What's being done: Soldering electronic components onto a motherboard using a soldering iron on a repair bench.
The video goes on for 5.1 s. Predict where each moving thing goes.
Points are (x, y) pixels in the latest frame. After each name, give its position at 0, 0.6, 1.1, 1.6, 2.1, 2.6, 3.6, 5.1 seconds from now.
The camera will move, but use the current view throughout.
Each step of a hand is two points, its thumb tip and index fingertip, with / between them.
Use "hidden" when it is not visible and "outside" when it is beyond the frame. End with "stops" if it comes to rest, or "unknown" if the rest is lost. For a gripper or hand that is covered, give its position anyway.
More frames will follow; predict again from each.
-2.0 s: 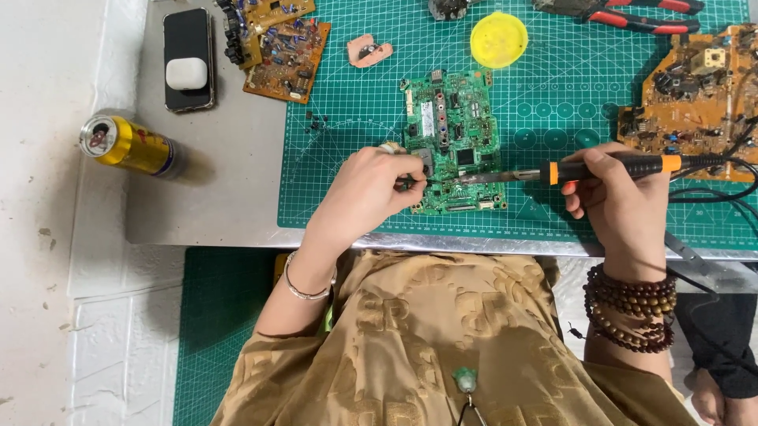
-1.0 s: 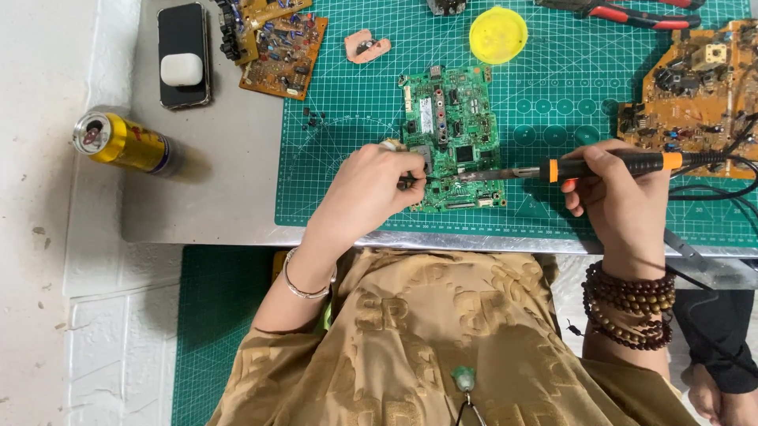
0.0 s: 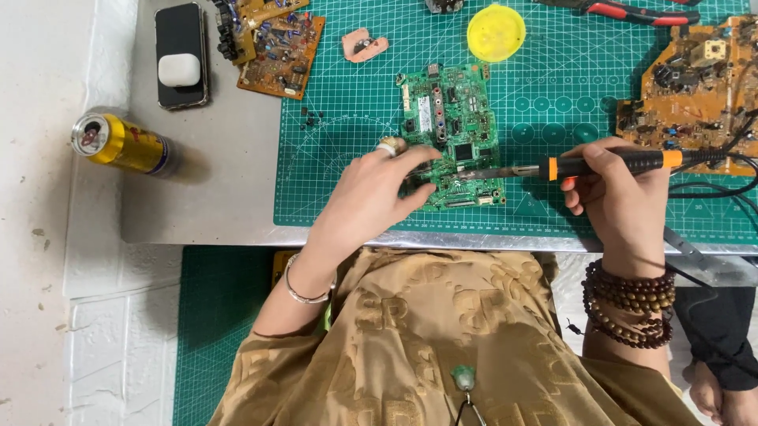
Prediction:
left hand: (432, 183)/(439, 154) (425, 183)/(422, 182) (425, 182)/(425, 176) (424, 182)/(425, 162) (431, 180)/(430, 162) (422, 181)/(427, 159) (426, 181)/(428, 157) (423, 183)/(418, 181)

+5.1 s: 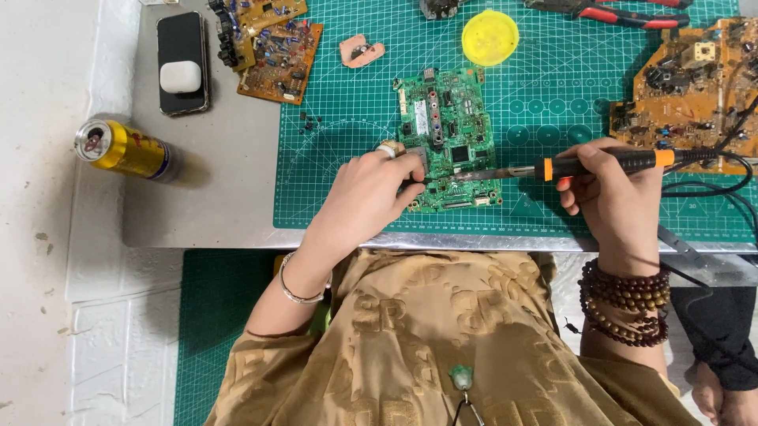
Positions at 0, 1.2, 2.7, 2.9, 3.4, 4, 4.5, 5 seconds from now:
left hand: (420, 185)/(415, 183) (425, 183)/(429, 157) (414, 180)/(410, 180) stops

